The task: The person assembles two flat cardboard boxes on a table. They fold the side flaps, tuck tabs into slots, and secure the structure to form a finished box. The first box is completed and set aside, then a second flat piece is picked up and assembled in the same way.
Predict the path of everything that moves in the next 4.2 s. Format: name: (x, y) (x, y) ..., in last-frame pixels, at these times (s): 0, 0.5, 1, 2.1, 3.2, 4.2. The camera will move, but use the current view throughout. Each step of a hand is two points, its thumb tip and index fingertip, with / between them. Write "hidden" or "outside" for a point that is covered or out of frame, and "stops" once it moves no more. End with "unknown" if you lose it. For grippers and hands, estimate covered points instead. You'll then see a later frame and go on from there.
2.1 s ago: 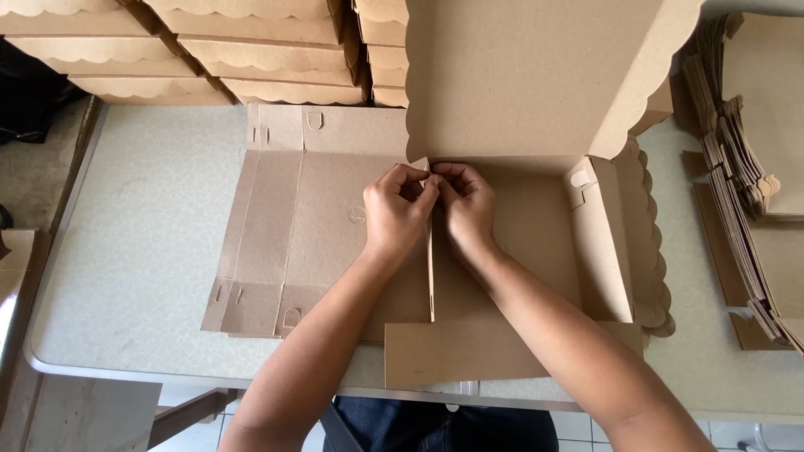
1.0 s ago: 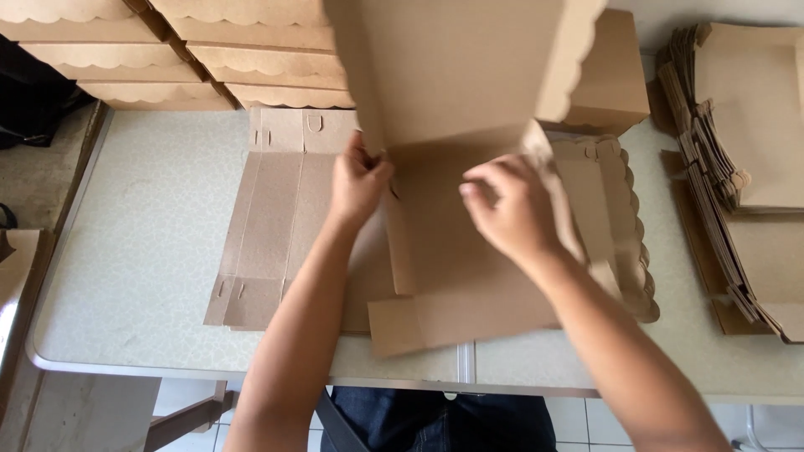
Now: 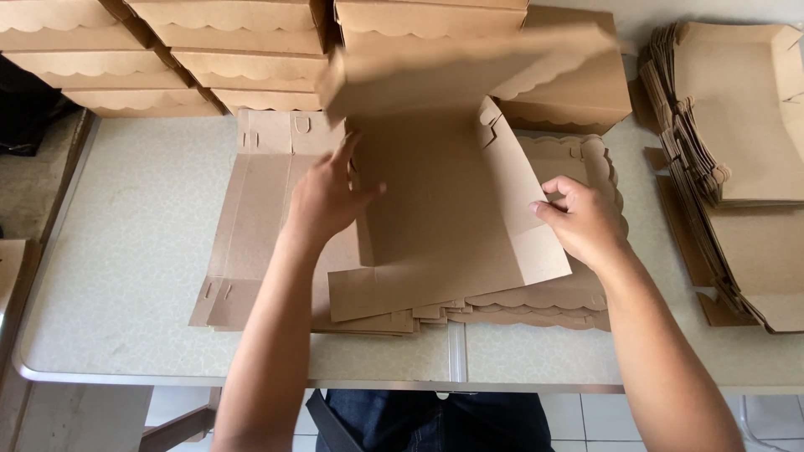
brown cardboard box with scalloped lid: (440, 169) (439, 206) (439, 200) (437, 204) (427, 206) (438, 205)
left hand: (375, 191)/(360, 133) (368, 231)/(345, 196) (357, 226)/(338, 181) (335, 235)/(314, 171) (321, 250)/(298, 207) (370, 280)/(343, 240)
right hand: (538, 204)/(542, 189) (548, 194)/(545, 196) (555, 222)/(543, 194) (523, 228)/(542, 246) (523, 230)/(535, 244) (516, 216)/(533, 243)

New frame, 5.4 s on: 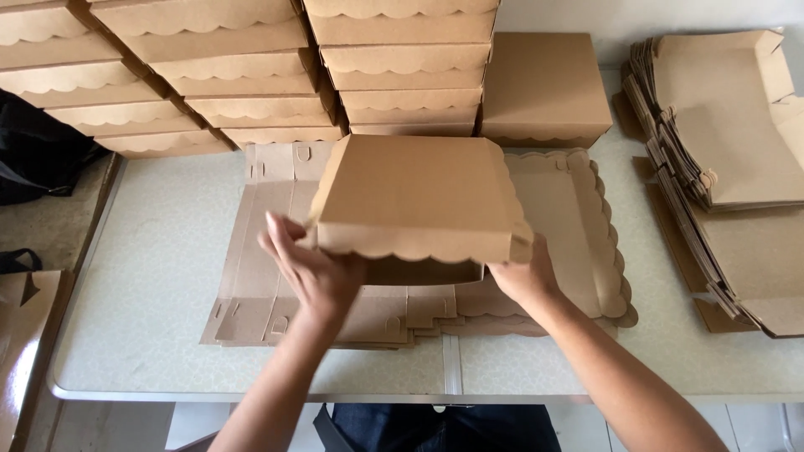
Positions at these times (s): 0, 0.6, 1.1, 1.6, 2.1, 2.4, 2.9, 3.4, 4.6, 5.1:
brown cardboard box with scalloped lid: (418, 207) (419, 185) (419, 181) (410, 177) (410, 177) (409, 176) (404, 173) (387, 176) (395, 171) (397, 172)
left hand: (323, 251)/(267, 212) (475, 245)/(469, 243) (464, 221)/(457, 234) (434, 214)/(449, 227) (435, 203)/(425, 230) (434, 208)/(419, 234) (440, 225)/(425, 243) (440, 227)/(423, 246) (434, 229)/(430, 235) (432, 226)/(431, 233)
right hand: (478, 245)/(483, 244) (491, 216)/(489, 227) (492, 213)/(491, 220) (504, 237)/(503, 239) (495, 238)/(496, 237) (492, 234)/(493, 232) (455, 205)/(459, 197) (429, 207)/(435, 184) (452, 196)/(452, 188) (456, 197)/(455, 181)

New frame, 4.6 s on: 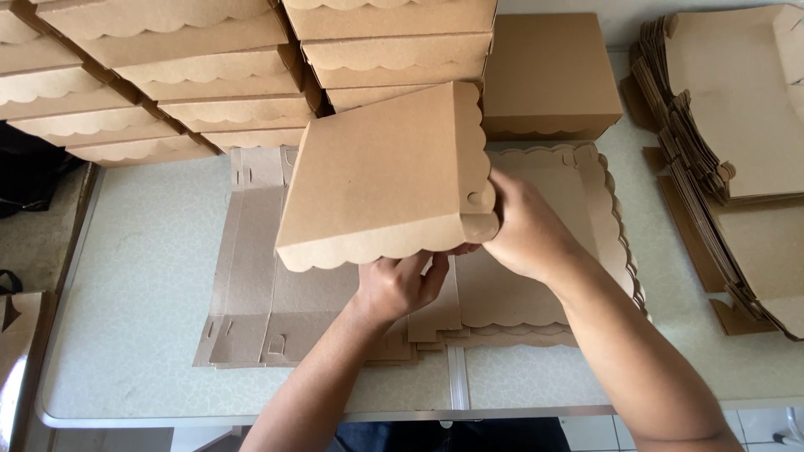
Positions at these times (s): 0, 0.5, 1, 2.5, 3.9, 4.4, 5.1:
brown cardboard box with scalloped lid: (389, 180) (391, 180) (387, 185) (422, 194) (470, 184) (470, 187) (462, 192)
left hand: (434, 241)/(431, 248) (432, 239)/(431, 246) (435, 235)/(424, 252) (425, 282)/(429, 269) (430, 256)/(421, 259) (433, 262)/(446, 258) (433, 248)/(435, 244)
right hand: (454, 206)/(453, 196) (457, 206)/(456, 188) (467, 224)/(456, 206) (550, 178)/(545, 191) (497, 241)/(544, 265) (476, 252)/(457, 239) (456, 253)/(461, 241)

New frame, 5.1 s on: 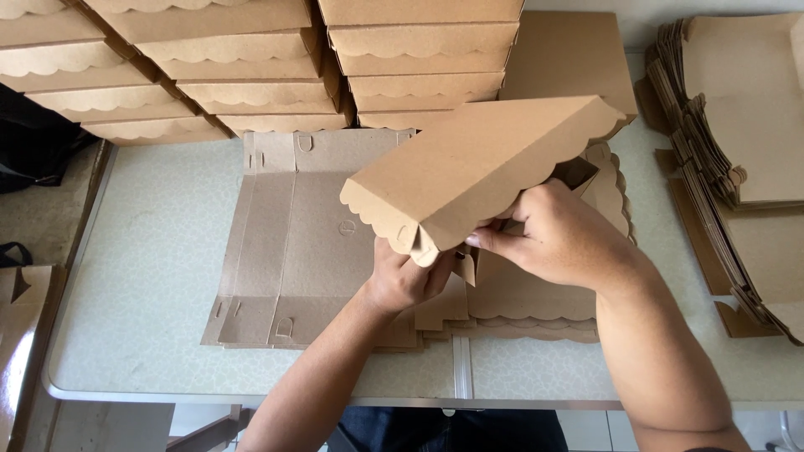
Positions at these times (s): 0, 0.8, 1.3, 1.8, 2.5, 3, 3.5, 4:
brown cardboard box with scalloped lid: (477, 182) (476, 187) (489, 190) (490, 194) (486, 198) (487, 196) (475, 188) (464, 189)
left hand: (446, 237)/(447, 233) (459, 241)/(456, 235) (461, 270)/(455, 276) (459, 266)/(449, 264) (460, 255)/(463, 237) (457, 253)/(454, 234) (449, 244)/(440, 224) (403, 241)/(409, 223)
right hand: (469, 242)/(474, 231) (454, 250)/(466, 244) (486, 247)/(475, 203) (503, 196)/(506, 158) (494, 210)/(509, 179) (498, 245)/(488, 227) (452, 239)/(472, 237) (470, 222)/(485, 206)

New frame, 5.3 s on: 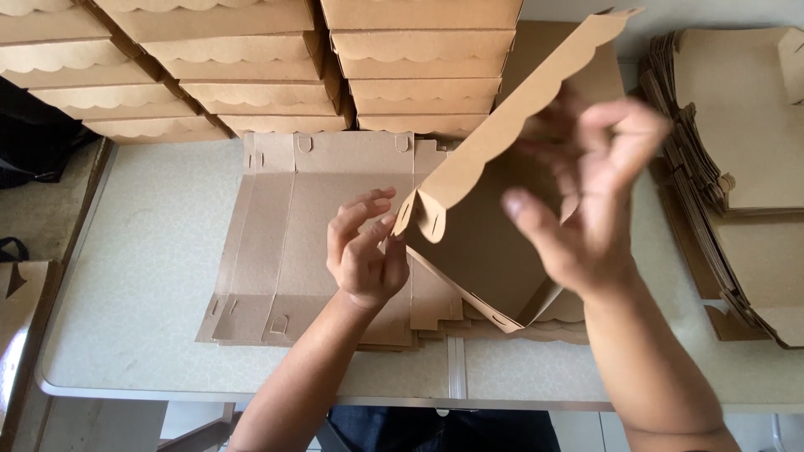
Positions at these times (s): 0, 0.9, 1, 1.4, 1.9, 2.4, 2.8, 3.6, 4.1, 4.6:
brown cardboard box with scalloped lid: (496, 201) (523, 188) (526, 190) (522, 187) (519, 190) (514, 184) (507, 186) (512, 192) stops
left hand: (395, 222)/(388, 220) (507, 193)/(506, 192) (508, 205)/(513, 202) (486, 208)/(481, 211) (497, 183)/(487, 190) (499, 165)/(486, 188) (485, 160)/(474, 179) (487, 167)/(479, 178) (498, 168)/(489, 181) (493, 173)/(494, 175)
right hand: (514, 192)/(588, 123) (610, 137)/(553, 167) (561, 153)/(558, 181) (538, 171)/(556, 189) (525, 160)/(546, 186) (517, 168)/(528, 180) (529, 160)/(527, 142) (504, 158)/(499, 168) (517, 161)/(527, 179) (519, 168)/(519, 173)

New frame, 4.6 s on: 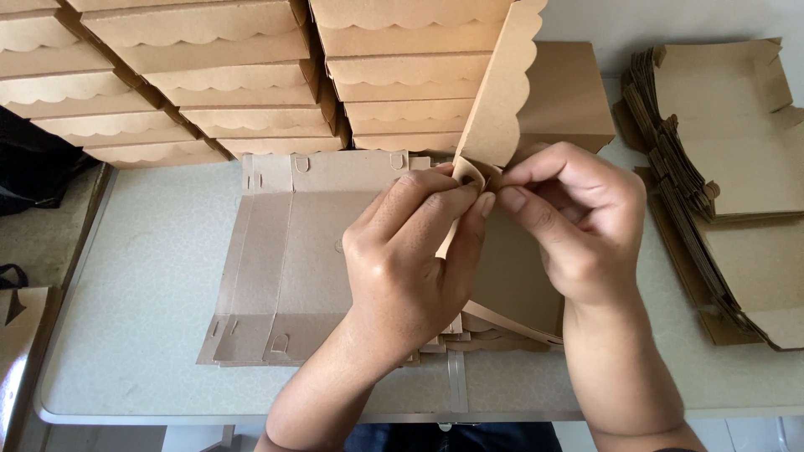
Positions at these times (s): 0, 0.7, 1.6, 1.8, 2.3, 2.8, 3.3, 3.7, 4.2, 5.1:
brown cardboard box with scalloped lid: (502, 211) (498, 214) (496, 213) (494, 213) (485, 213) (482, 213) (431, 229) (426, 230) stops
left hand: (478, 194)/(480, 196) (483, 198)/(472, 212) (490, 215)/(451, 194) (486, 215)/(447, 199) (478, 205)/(438, 178) (467, 206)/(458, 154) (299, 127)/(319, 102) (302, 119)/(319, 106) (286, 118)/(308, 103) (419, 197)/(401, 166)
right hand: (504, 187)/(505, 191) (494, 190)/(490, 180) (499, 193)/(505, 168) (497, 204)/(526, 195) (495, 219)/(479, 207) (477, 221)/(459, 213) (599, 118)/(603, 112) (585, 164)/(584, 157) (568, 146)/(572, 137) (515, 138)/(509, 135)

